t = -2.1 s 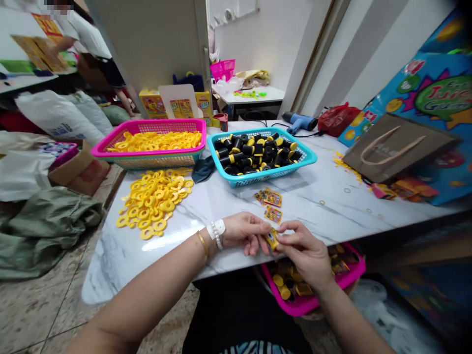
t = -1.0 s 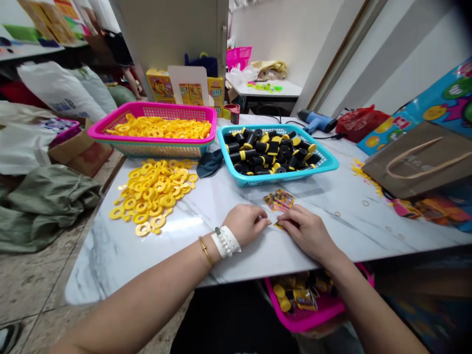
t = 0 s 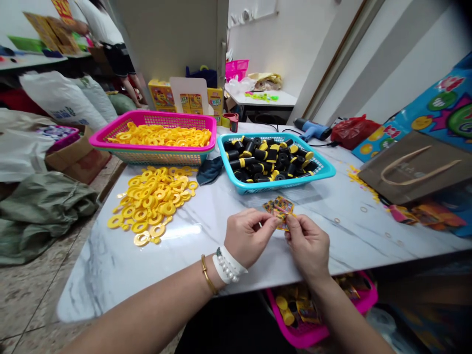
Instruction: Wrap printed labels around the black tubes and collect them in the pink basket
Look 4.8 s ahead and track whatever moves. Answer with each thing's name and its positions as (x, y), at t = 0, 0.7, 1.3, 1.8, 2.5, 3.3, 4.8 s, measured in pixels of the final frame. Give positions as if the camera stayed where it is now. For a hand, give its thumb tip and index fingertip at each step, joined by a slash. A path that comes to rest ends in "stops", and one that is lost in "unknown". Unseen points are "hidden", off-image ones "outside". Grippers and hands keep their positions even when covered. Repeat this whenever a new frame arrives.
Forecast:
printed label sleeve: (282, 222) (269, 213) (266, 208) (268, 208) (274, 211) (273, 221) (273, 218)
black tube with yellow cap: hidden hidden (306, 191) (288, 205) (291, 215) (279, 222) (276, 221)
left hand: (278, 219)/(278, 225) (273, 213)/(262, 219) (264, 205)/(260, 209) (263, 206)/(261, 209) (268, 201)/(264, 208) (280, 217)/(275, 222) (276, 218)/(261, 211)
right hand: (289, 218)/(287, 232) (287, 147)/(291, 159) (311, 192)/(312, 181) (289, 212)/(291, 203) (283, 222)/(293, 213) (285, 233)/(285, 217) (281, 234)/(284, 222)

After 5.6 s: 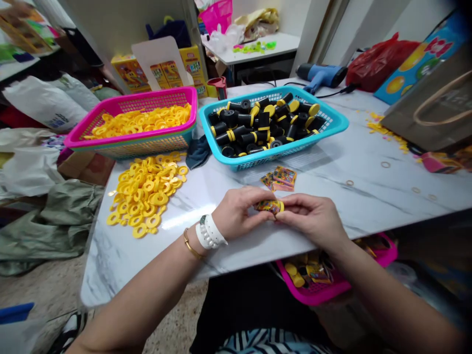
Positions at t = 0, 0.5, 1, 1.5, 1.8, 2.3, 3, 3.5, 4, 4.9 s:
printed label sleeve: (268, 206) (267, 203) (270, 216) (277, 214) (275, 221) hidden hidden hidden hidden hidden
black tube with yellow cap: (272, 206) (271, 204) (274, 217) (280, 217) (277, 223) hidden hidden hidden hidden hidden
printed label sleeve: hidden hidden hidden hidden hidden hidden (286, 173) (267, 201) (267, 201) (266, 189)
left hand: (279, 218)/(280, 206) (274, 208)/(270, 203) (276, 197)/(270, 209) (282, 206)/(278, 218) (280, 196)/(279, 233) (273, 206)/(268, 208) (274, 212)/(267, 208) (264, 192)/(259, 204) (264, 195)/(259, 212) (256, 186)/(262, 195)
right hand: (276, 217)/(276, 208) (274, 212)/(273, 206) (280, 221)/(277, 209) (289, 220)/(289, 214) (288, 230)/(287, 222) (319, 266)/(305, 255) (289, 173)/(287, 174) (267, 195)/(271, 199) (270, 195)/(272, 195) (277, 188)/(282, 208)

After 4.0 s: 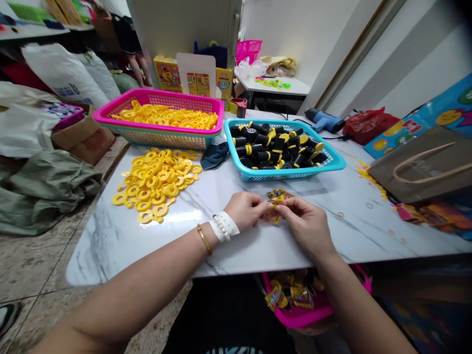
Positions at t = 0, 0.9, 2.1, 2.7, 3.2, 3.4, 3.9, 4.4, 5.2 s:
printed label sleeve: (273, 211) (277, 200) (263, 191) (258, 184) (261, 189) (264, 186) (264, 204) (265, 199) (267, 203)
black tube with yellow cap: hidden hidden hidden (273, 187) (276, 191) (276, 188) (272, 206) stops
left hand: (272, 205)/(264, 220) (271, 195)/(272, 204) (268, 187)/(262, 191) (256, 181)/(256, 184) (259, 180)/(256, 188) (259, 177)/(258, 187) (278, 214)/(272, 206) (281, 205)/(275, 202) (279, 203)/(268, 202)
right hand: (278, 206)/(278, 207) (286, 201)/(287, 220) (272, 145)/(277, 139) (274, 198)/(280, 185) (274, 197)/(276, 188) (276, 193)/(278, 185) (277, 212)/(277, 193) (274, 213)/(278, 199) (279, 213)/(278, 199)

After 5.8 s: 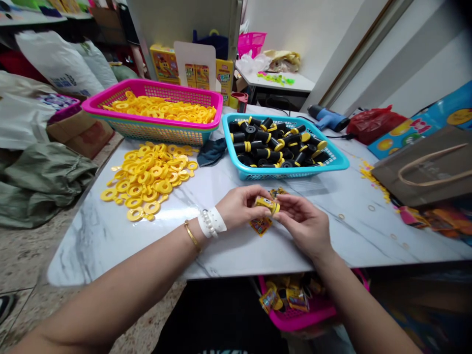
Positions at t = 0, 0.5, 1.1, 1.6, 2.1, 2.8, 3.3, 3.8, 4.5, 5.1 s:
printed label sleeve: (265, 205) (267, 204) (267, 204) (271, 213) (281, 239) hidden hidden hidden hidden hidden
black tube with yellow cap: (269, 206) (270, 204) (271, 205) (273, 214) (283, 242) hidden hidden hidden hidden hidden
printed label sleeve: (260, 225) (260, 225) (260, 225) (260, 225) (260, 225) (260, 225) (260, 225) (259, 221) (270, 203) (270, 189)
left hand: (273, 213)/(273, 204) (274, 203)/(262, 204) (274, 210)/(272, 204) (279, 202)/(272, 215) (298, 224)/(279, 243) (278, 204)/(266, 204) (261, 205)/(254, 206) (258, 199)/(252, 202) (273, 193)/(260, 202) (260, 180)/(261, 194)
right hand: (274, 216)/(279, 199) (273, 213)/(275, 200) (275, 211)/(275, 205) (277, 216)/(273, 204) (283, 260)/(284, 253) (273, 306)/(263, 287) (314, 261)/(303, 253) (263, 221)/(261, 222) (274, 187)/(293, 162) (279, 185)/(274, 202)

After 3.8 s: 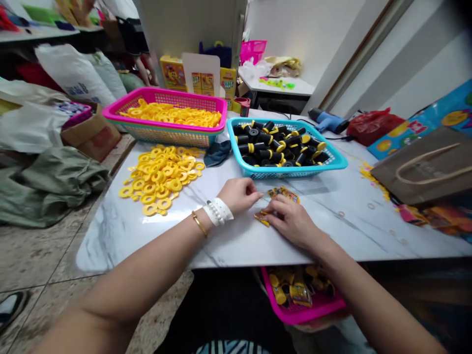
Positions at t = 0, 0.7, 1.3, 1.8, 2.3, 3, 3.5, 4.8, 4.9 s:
printed label sleeve: (263, 217) (273, 198) (273, 186) (263, 179) (258, 180) (258, 178) (255, 174) (255, 177) (252, 183)
black tube with yellow cap: hidden hidden hidden hidden hidden (285, 169) (273, 173) (270, 180) (260, 187)
left hand: (262, 196)/(256, 200) (275, 189)/(263, 198) (264, 177)/(265, 191) (266, 184)/(263, 189) (262, 178)/(261, 181) (255, 176)/(258, 178) (250, 173)/(252, 175) (269, 183)/(262, 182) (271, 187)/(263, 187)
right hand: (267, 217)/(265, 218) (277, 184)/(294, 162) (281, 182)/(276, 199) (267, 189)/(263, 198) (277, 166)/(290, 169) (284, 171)/(291, 159) (271, 179)/(286, 168) (270, 190)/(274, 170) (261, 197)/(267, 176)

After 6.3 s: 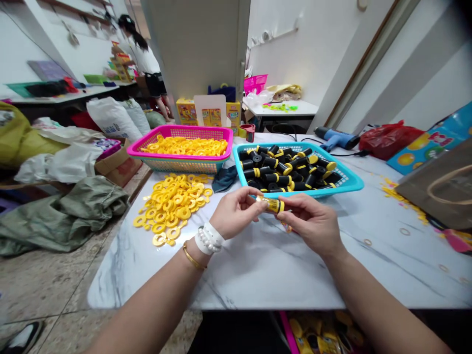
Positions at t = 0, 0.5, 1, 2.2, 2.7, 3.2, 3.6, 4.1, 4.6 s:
printed label sleeve: (269, 205) (267, 205) (273, 211) (265, 222) (263, 211) stops
black tube with yellow cap: (274, 206) (272, 207) (277, 212) (268, 224) (269, 212) (271, 208) (271, 212) stops
left hand: (273, 206)/(267, 199) (278, 212)/(273, 204) (279, 206)/(267, 217) (273, 200)/(270, 228) (279, 212)/(273, 212) (279, 214)/(271, 209) (280, 221)/(277, 210) (278, 204)/(266, 221) (274, 207)/(268, 217)
right hand: (279, 216)/(281, 200) (277, 217)/(278, 204) (289, 208)/(277, 206) (276, 225)/(274, 223) (274, 216)/(276, 210) (277, 214)/(280, 209) (278, 209)/(280, 218) (275, 220)/(277, 207) (275, 216)/(278, 213)

